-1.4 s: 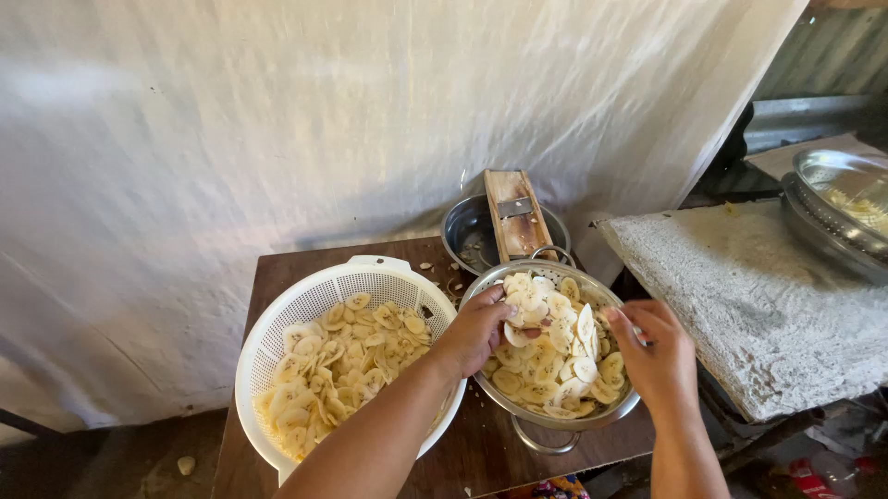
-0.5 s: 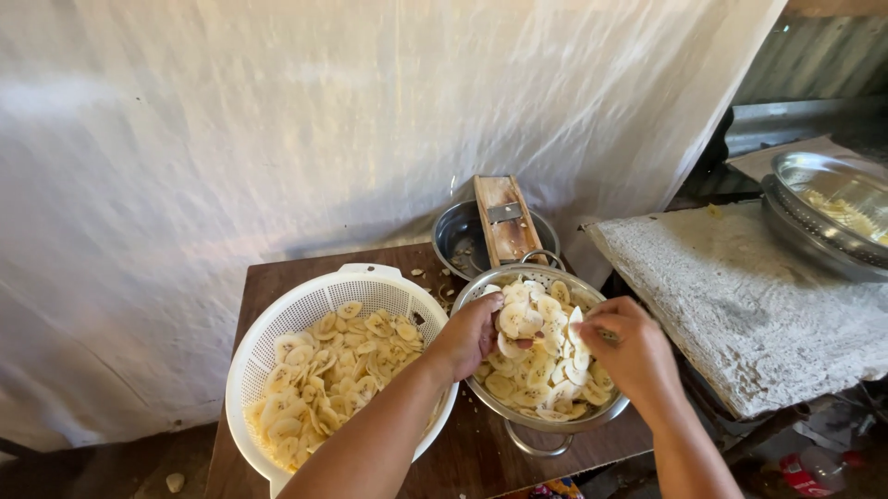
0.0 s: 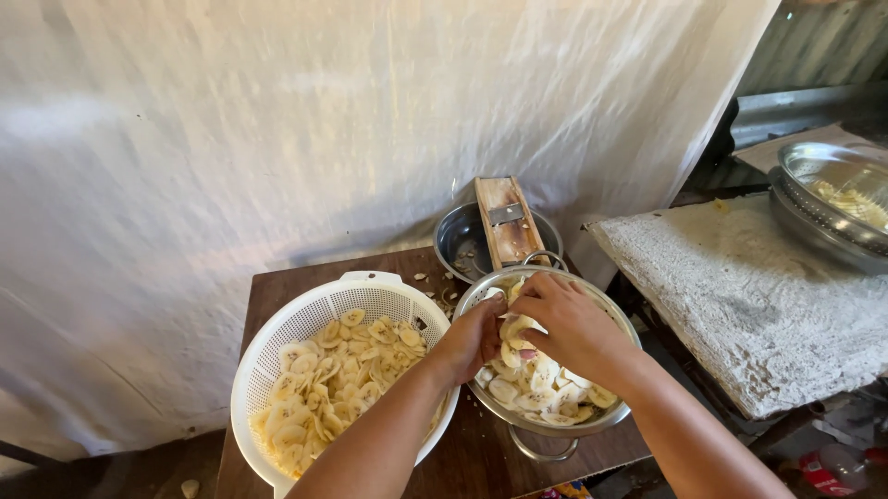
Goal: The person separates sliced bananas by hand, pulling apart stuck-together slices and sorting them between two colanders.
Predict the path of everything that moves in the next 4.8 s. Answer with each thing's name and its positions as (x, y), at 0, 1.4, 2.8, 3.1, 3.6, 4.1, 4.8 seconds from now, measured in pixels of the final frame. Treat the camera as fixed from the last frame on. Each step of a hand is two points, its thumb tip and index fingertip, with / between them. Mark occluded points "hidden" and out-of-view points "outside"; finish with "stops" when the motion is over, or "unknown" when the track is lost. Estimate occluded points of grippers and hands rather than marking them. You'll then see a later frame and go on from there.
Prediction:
clump of banana slices: (516, 333) (514, 304) stops
left hand: (498, 296)/(531, 307) (502, 322)/(514, 286) (507, 304)/(519, 287) stops
right hand: (523, 341)/(513, 312) (619, 317)/(617, 298) (567, 359)/(565, 324) (554, 335)/(557, 318) (561, 340)/(565, 315) (518, 333)/(524, 311) (545, 317)/(541, 296)

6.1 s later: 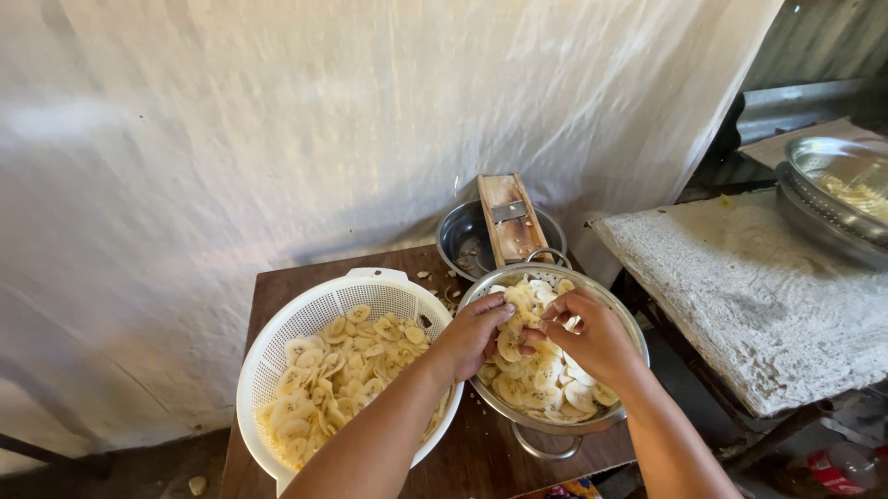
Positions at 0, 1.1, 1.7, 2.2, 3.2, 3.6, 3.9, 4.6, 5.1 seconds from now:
clump of banana slices: (518, 316) (514, 320) (511, 305) (521, 305) (518, 322) (520, 318) (522, 324) (526, 323) (540, 333)
left hand: (513, 306)/(526, 302) (513, 313)/(514, 302) (494, 311)/(504, 281) (511, 318)/(512, 285) (514, 310)/(523, 303) (513, 312)/(520, 299) (520, 313)/(524, 303) (516, 316)/(520, 301) (523, 320)/(527, 301)
right hand: (546, 326)/(549, 319) (576, 365)/(580, 359) (504, 346)/(505, 331) (538, 334)/(538, 319) (526, 332)/(529, 311) (562, 380)/(563, 369) (544, 336)/(544, 308) (558, 360)/(560, 359) (565, 342)/(565, 328)

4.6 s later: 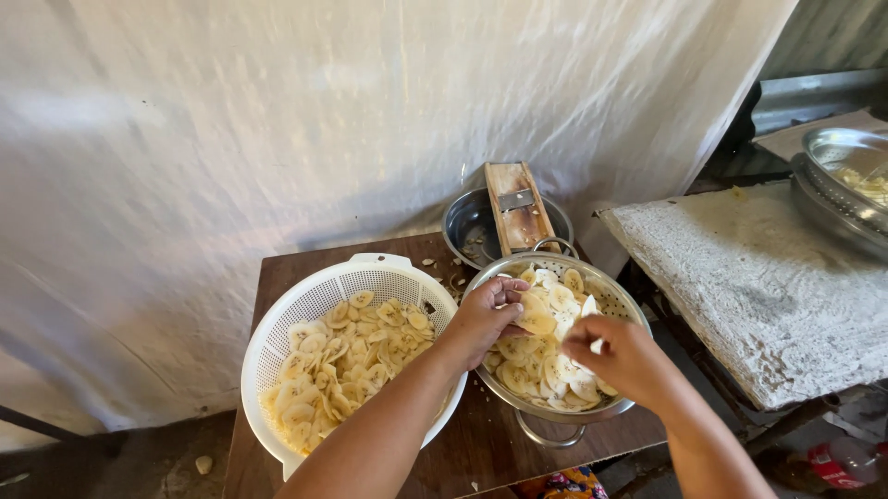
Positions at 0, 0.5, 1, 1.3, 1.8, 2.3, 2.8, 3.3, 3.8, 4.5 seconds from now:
clump of banana slices: (534, 313) (548, 324) (547, 320) (553, 327) (571, 319) hidden hidden hidden hidden hidden
small stack of banana slices: hidden hidden hidden hidden hidden hidden hidden (497, 307) (523, 320) hidden
left hand: (524, 306)/(529, 291) (531, 310)/(536, 292) (533, 311)/(533, 302) (545, 320)/(546, 309) (556, 322)/(558, 302) (532, 338)/(552, 314) (375, 339)/(371, 338) (484, 296)/(497, 300) (513, 312)/(525, 311) (423, 315)/(430, 312)
right hand: (566, 351)/(568, 350) (573, 333)/(573, 319) (618, 348)/(623, 339) (576, 323)/(572, 306) (618, 305)/(614, 297) (619, 316)/(612, 303) (599, 364)/(593, 350) (514, 341)/(513, 312) (543, 322)/(540, 316) (604, 352)/(596, 339)

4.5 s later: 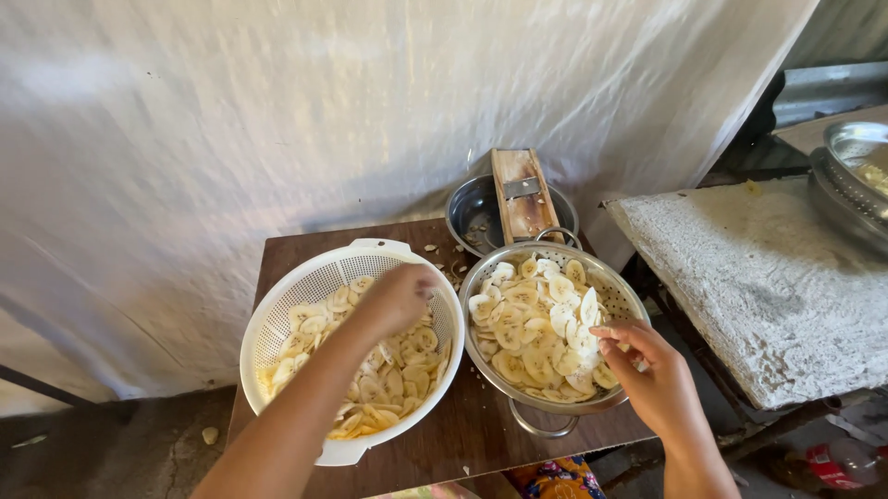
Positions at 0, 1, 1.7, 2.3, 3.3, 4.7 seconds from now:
clump of banana slices: hidden (385, 315) (512, 279) (521, 285) (525, 273) (552, 309)
left hand: (422, 300)/(430, 297) (386, 325)/(389, 316) (516, 284)/(524, 274) (535, 300)/(530, 287) (539, 294)/(536, 269) (547, 300)/(550, 301)
right hand: (603, 344)/(596, 331) (562, 358)/(550, 344) (553, 298)/(547, 288) (550, 309)/(556, 287) (623, 286)/(623, 267) (561, 316)/(569, 287)

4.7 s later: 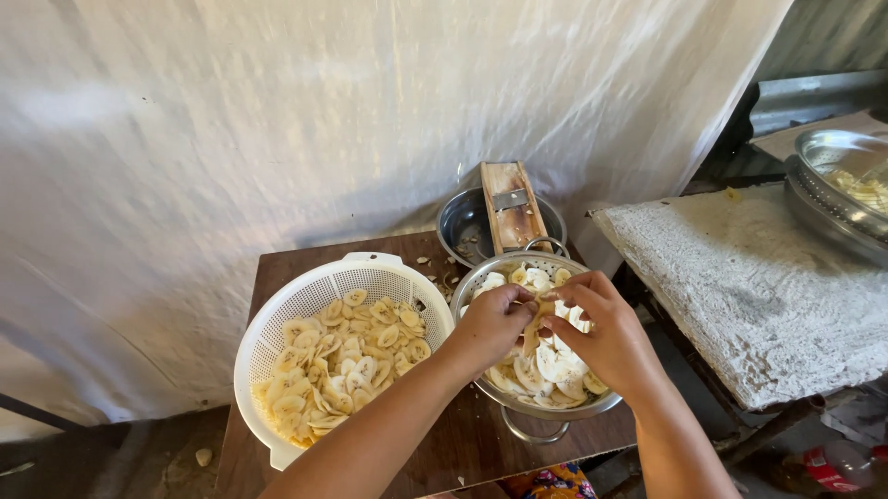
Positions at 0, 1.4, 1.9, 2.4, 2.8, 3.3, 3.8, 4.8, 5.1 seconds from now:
clump of banana slices: hidden hidden hidden (431, 318) (500, 312) (517, 328) (509, 326) (514, 302) (518, 289)
left hand: (533, 307)/(537, 308) (399, 337)/(387, 333) (410, 333)/(403, 310) (430, 315)/(441, 288) (502, 321)/(521, 295) (517, 340)/(532, 278) (514, 323)/(527, 285) (496, 298)/(501, 257) (498, 296)/(492, 234)
right hand: (547, 323)/(554, 294) (565, 354)/(565, 345) (568, 354)/(567, 343) (505, 324)/(497, 308) (521, 315)/(514, 297) (553, 327)/(555, 310) (566, 303)/(565, 302) (565, 315)/(580, 293) (542, 317)/(548, 304)

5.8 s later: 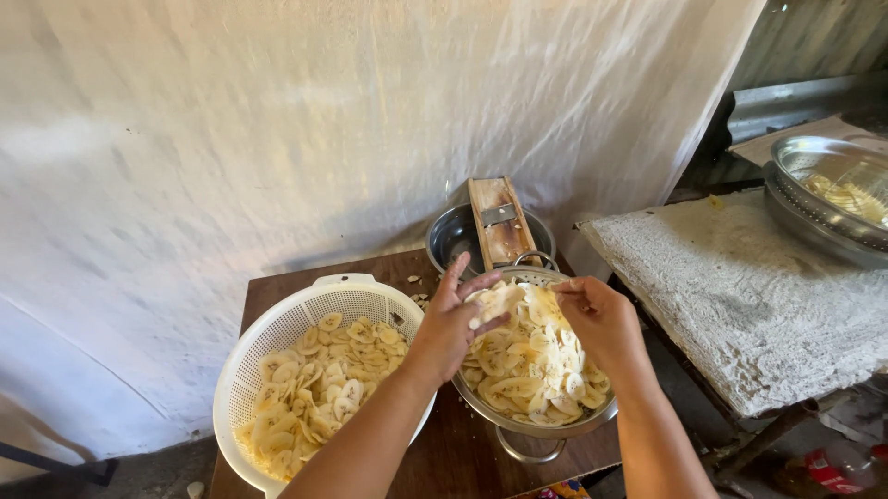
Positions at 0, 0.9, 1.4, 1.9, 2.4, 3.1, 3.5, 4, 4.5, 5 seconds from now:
clump of banana slices: (494, 302) (489, 315) (506, 305) (506, 320) (509, 317) (496, 312) (494, 314) (498, 308) (492, 301) (489, 303)
left hand: (479, 300)/(464, 254) (476, 297)/(474, 261) (485, 302)/(468, 255) (495, 324)/(487, 262) (491, 312)/(475, 258) (477, 297)/(469, 257) (478, 299)/(472, 259) (487, 304)/(473, 258) (476, 300)/(462, 259) (472, 297)/(462, 255)
right hand: (560, 303)/(558, 295) (505, 322)/(506, 309) (561, 341)/(561, 333) (521, 338)/(522, 320) (526, 346)/(529, 329) (511, 322)/(518, 308) (506, 330)/(514, 314) (546, 320)/(548, 300) (546, 303)/(548, 297) (506, 308)/(507, 287)

